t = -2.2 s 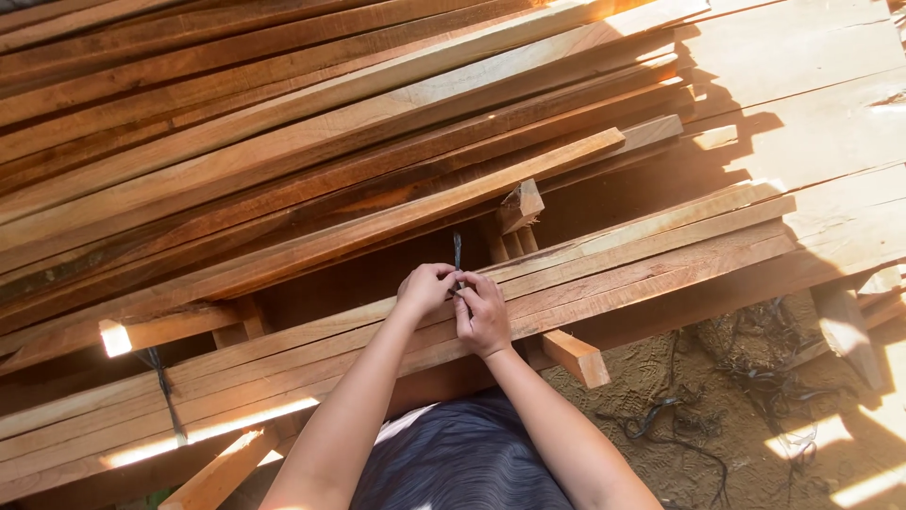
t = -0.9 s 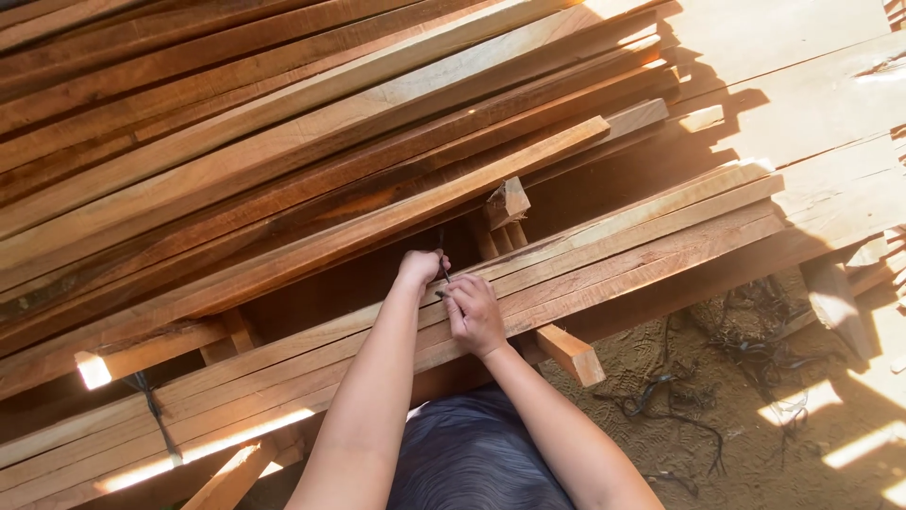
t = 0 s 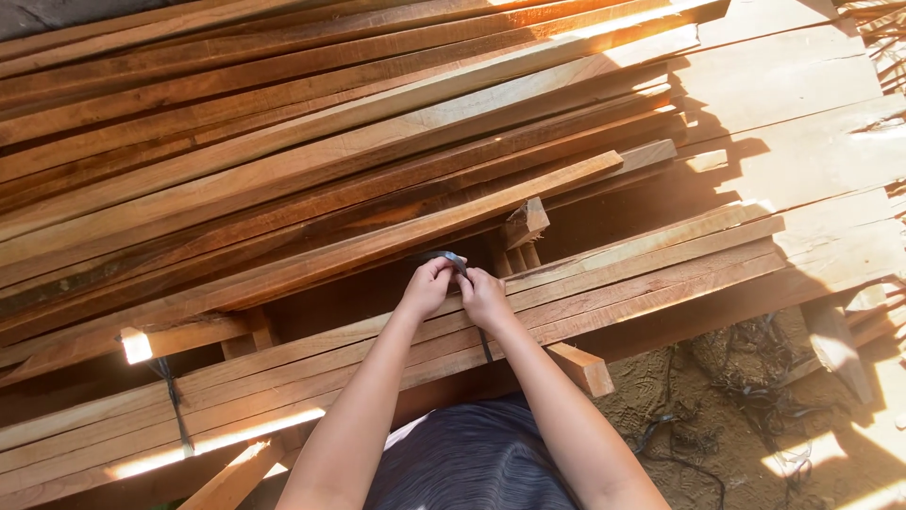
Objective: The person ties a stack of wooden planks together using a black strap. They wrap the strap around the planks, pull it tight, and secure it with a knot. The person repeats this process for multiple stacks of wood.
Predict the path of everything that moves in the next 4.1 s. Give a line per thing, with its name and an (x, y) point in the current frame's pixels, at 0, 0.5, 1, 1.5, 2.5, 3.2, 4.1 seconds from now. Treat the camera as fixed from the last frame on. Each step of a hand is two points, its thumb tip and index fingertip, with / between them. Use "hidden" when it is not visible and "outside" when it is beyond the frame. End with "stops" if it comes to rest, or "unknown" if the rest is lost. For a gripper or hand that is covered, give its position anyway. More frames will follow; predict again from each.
black strap: (462, 275) (472, 293) (467, 290) (467, 277) (462, 291) (460, 293) (467, 300)
left hand: (451, 272)/(465, 269) (447, 287)/(453, 283) (460, 289)/(462, 284) (460, 287)/(462, 284) (462, 281)/(462, 283) (452, 260)/(454, 266) (463, 289)/(461, 287)
right hand: (460, 278)/(457, 283) (463, 280)/(458, 282) (460, 275)/(468, 272) (468, 289)/(462, 282) (465, 288)/(470, 289) (459, 311)/(467, 320) (454, 262)/(452, 268)

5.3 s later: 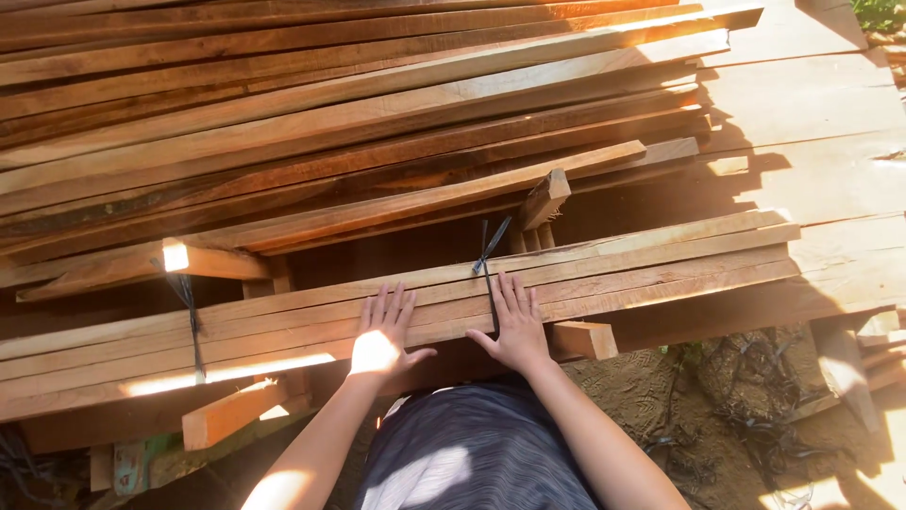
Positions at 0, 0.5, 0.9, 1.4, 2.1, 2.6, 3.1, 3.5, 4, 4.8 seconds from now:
bundle of wooden planks: (365, 317) (365, 317) (365, 317) (365, 317) (365, 317) (365, 317) (363, 308) (363, 312) (356, 308) (372, 337)
left hand: (426, 356)/(414, 294) (431, 352)/(412, 293) (432, 351)/(410, 292) (400, 344)/(415, 298) (397, 346)/(414, 299) (399, 346)/(411, 302) (388, 349)/(391, 366) (352, 348)/(363, 347) (354, 334)/(362, 321) (441, 344)/(449, 346)
right hand: (467, 336)/(493, 281) (481, 343)/(491, 282) (482, 341)/(490, 282) (488, 339)/(492, 277) (491, 336)/(495, 275) (486, 331)/(489, 267) (402, 287)/(420, 256) (391, 281)/(418, 261) (393, 298)/(416, 260) (428, 345)/(430, 305)

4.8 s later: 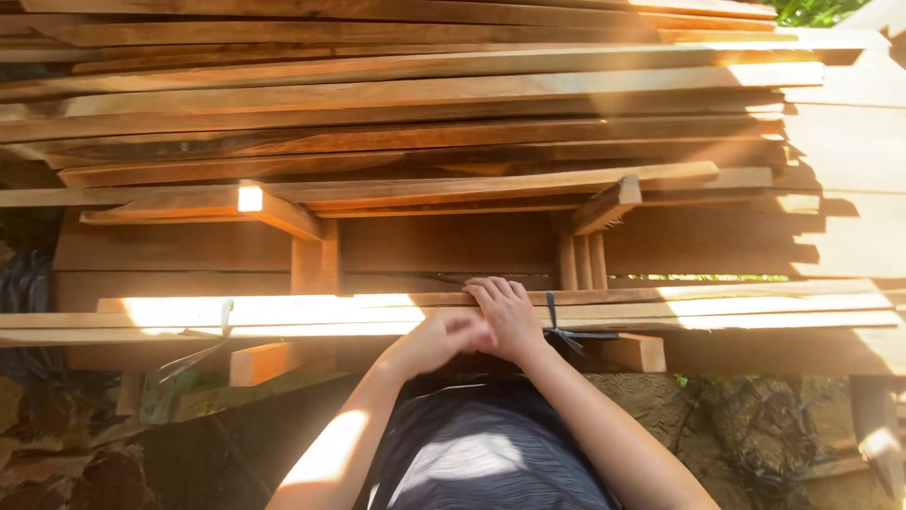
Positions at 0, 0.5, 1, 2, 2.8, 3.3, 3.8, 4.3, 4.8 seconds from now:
bundle of wooden planks: (413, 316) (436, 320) (437, 314) (425, 321) (415, 321) (428, 319) (404, 320) (395, 331) (409, 322)
left hand: (486, 330)/(493, 333) (564, 314)/(530, 303) (586, 281)/(541, 289) (567, 286)/(526, 296) (565, 279)/(545, 293) (604, 291)/(586, 294) (392, 351)/(410, 359) (273, 326)/(316, 319) (287, 329)/(321, 313)
right hand: (468, 331)/(475, 291) (586, 310)/(555, 312) (612, 279)/(560, 291) (600, 290)/(555, 287) (598, 290)/(561, 297) (608, 300)/(562, 301) (469, 334)/(451, 340) (315, 325)/(322, 312) (347, 315)/(362, 310)

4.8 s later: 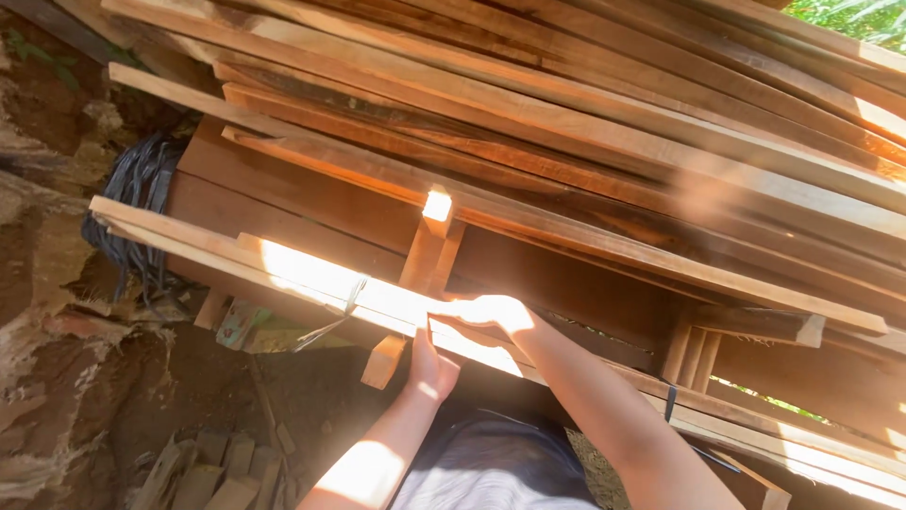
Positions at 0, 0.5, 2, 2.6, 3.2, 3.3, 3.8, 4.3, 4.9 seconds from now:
bundle of wooden planks: (507, 344) (516, 362) (513, 325) (521, 337) (542, 348) (544, 349) (545, 357) (550, 356) (522, 337)
left hand: (419, 315)/(447, 308) (440, 319)/(453, 326) (491, 319)/(482, 333) (486, 340)/(478, 359) (686, 364)/(666, 343) (691, 369)/(661, 348) (685, 368)/(635, 356) (670, 366)/(658, 348) (537, 331)/(541, 307)
right hand: (449, 311)/(456, 307) (491, 320)/(476, 305) (541, 297)/(561, 308) (575, 305)/(579, 304) (713, 431)/(661, 408) (742, 415)/(676, 406) (758, 409)/(692, 410) (740, 409)/(676, 414) (558, 332)/(577, 315)

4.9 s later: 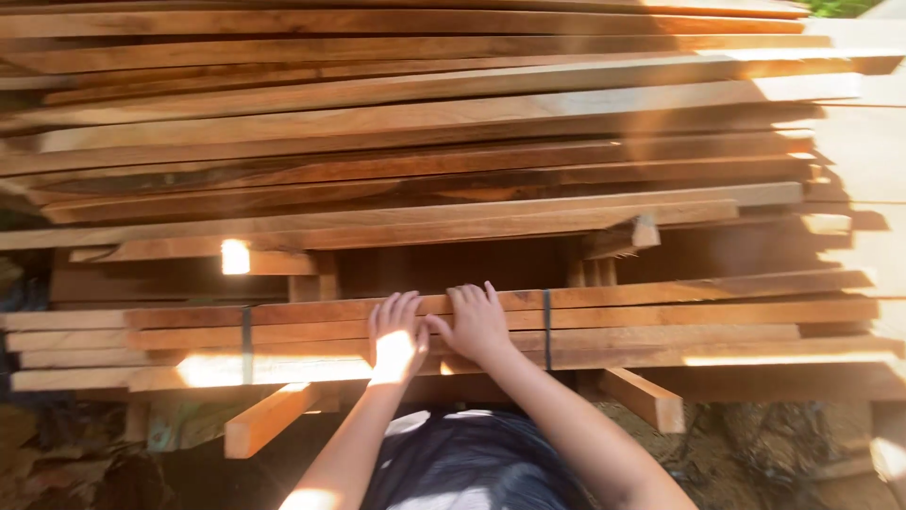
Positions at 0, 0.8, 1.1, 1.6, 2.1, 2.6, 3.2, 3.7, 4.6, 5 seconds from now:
bundle of wooden planks: (413, 334) (395, 331) (400, 340) (396, 350) (405, 355) (404, 357) (405, 368) (433, 379) (478, 387) (467, 380)
left hand: (428, 322)/(421, 298) (400, 326)/(404, 322) (355, 397)/(371, 393) (326, 372)/(361, 373) (325, 377)/(347, 383) (360, 384)/(380, 377) (418, 398)/(424, 400) (545, 357)/(550, 369) (677, 339)/(606, 334) (667, 332)/(602, 332)
right hand: (433, 318)/(452, 292) (412, 312)/(415, 294) (355, 321)/(395, 307) (341, 324)/(382, 305) (406, 309)/(433, 311) (420, 324)/(452, 311) (436, 395)/(447, 343) (560, 408)/(556, 418) (654, 346)/(607, 359) (659, 337)/(597, 344)

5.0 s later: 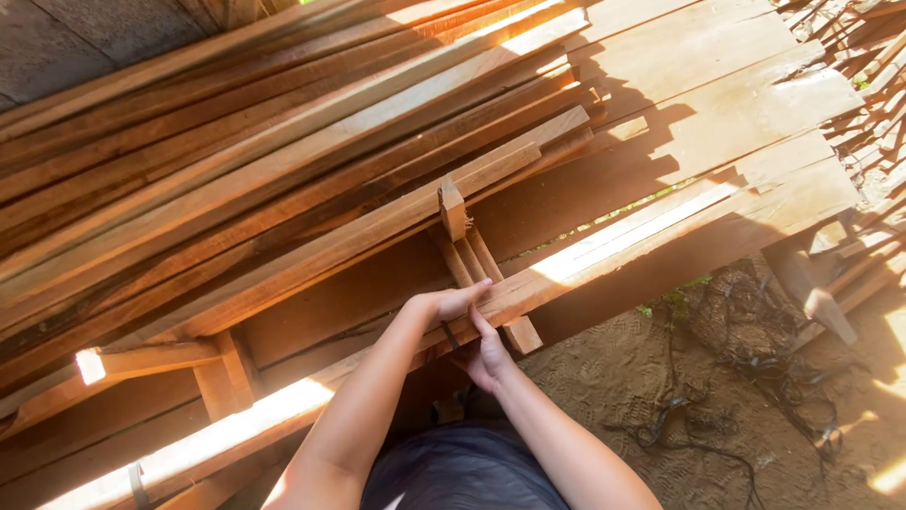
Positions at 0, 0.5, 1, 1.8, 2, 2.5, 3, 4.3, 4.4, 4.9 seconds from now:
bundle of wooden planks: (340, 388) (340, 397) (344, 402) (300, 418) (300, 414) (299, 423) (320, 424) (286, 391) (296, 387) (316, 384)
left hand: (497, 275)/(473, 300) (453, 294)/(444, 313) (437, 322)/(418, 337) (329, 404)/(343, 407) (256, 468)/(280, 466) (229, 464)/(271, 423) (247, 465)/(278, 436) (231, 428)/(277, 422) (311, 429)/(332, 419) (419, 314)/(389, 291)
right hand: (471, 281)/(459, 311) (478, 295)/(465, 317) (451, 308)/(440, 341) (341, 385)/(338, 395) (296, 427)/(315, 392) (278, 431)/(290, 411) (303, 390)/(343, 382) (280, 335)/(287, 331) (303, 342)/(306, 346) (462, 327)/(456, 339)

